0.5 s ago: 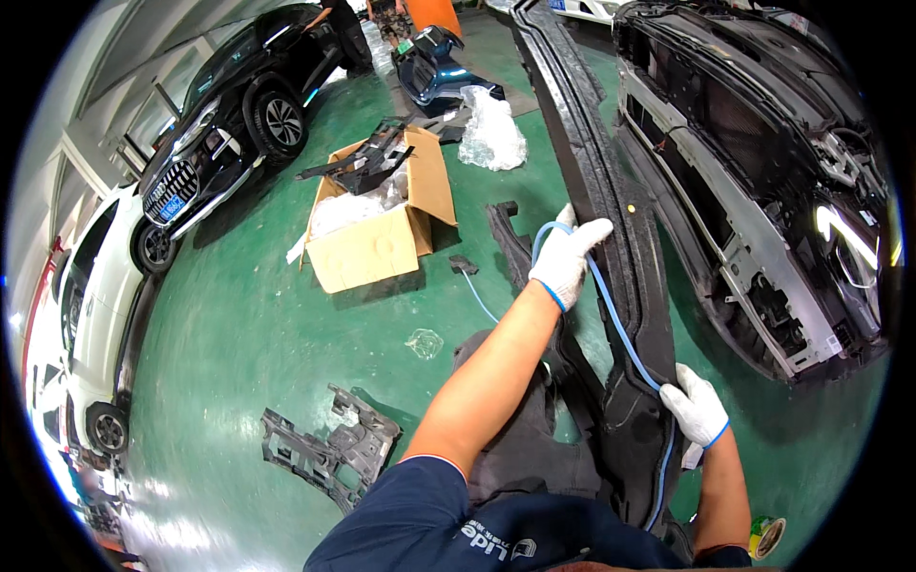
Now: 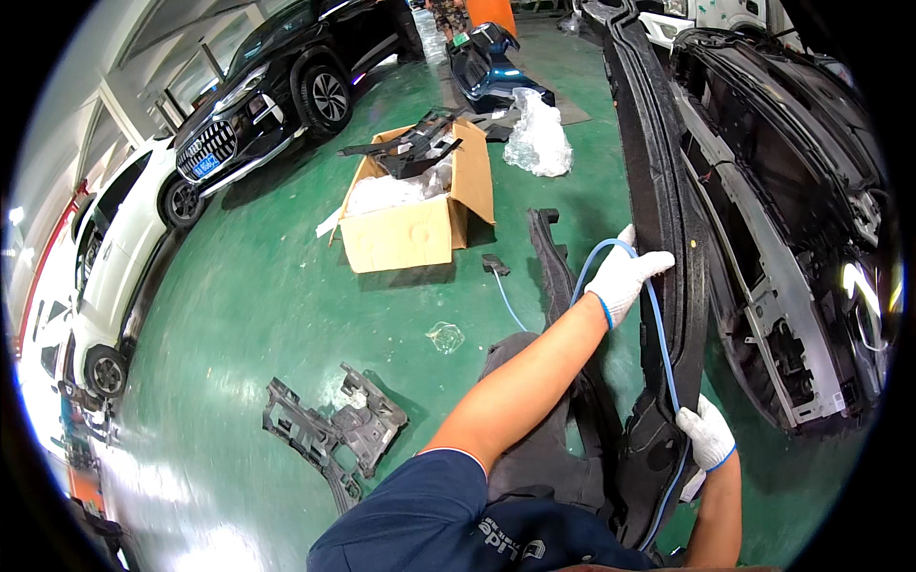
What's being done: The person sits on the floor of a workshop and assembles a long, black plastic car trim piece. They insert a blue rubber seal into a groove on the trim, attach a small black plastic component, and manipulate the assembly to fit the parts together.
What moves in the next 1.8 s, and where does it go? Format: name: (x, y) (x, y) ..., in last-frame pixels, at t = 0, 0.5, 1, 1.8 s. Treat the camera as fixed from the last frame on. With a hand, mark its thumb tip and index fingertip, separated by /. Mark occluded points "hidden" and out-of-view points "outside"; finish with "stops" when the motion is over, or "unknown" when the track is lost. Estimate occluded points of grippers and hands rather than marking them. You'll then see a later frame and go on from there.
long black plastic car trim: (673, 275) (674, 275) (669, 279) (638, 292)
blue rubber seal: (660, 326) (657, 325) (655, 327) (626, 330)
left hand: (668, 259)/(654, 220) (672, 260)/(649, 220) (669, 266)/(642, 225) (607, 230)/(601, 216)
right hand: (677, 416)/(673, 390) (671, 408)/(670, 379) (663, 403)/(676, 363) (643, 411)/(660, 376)

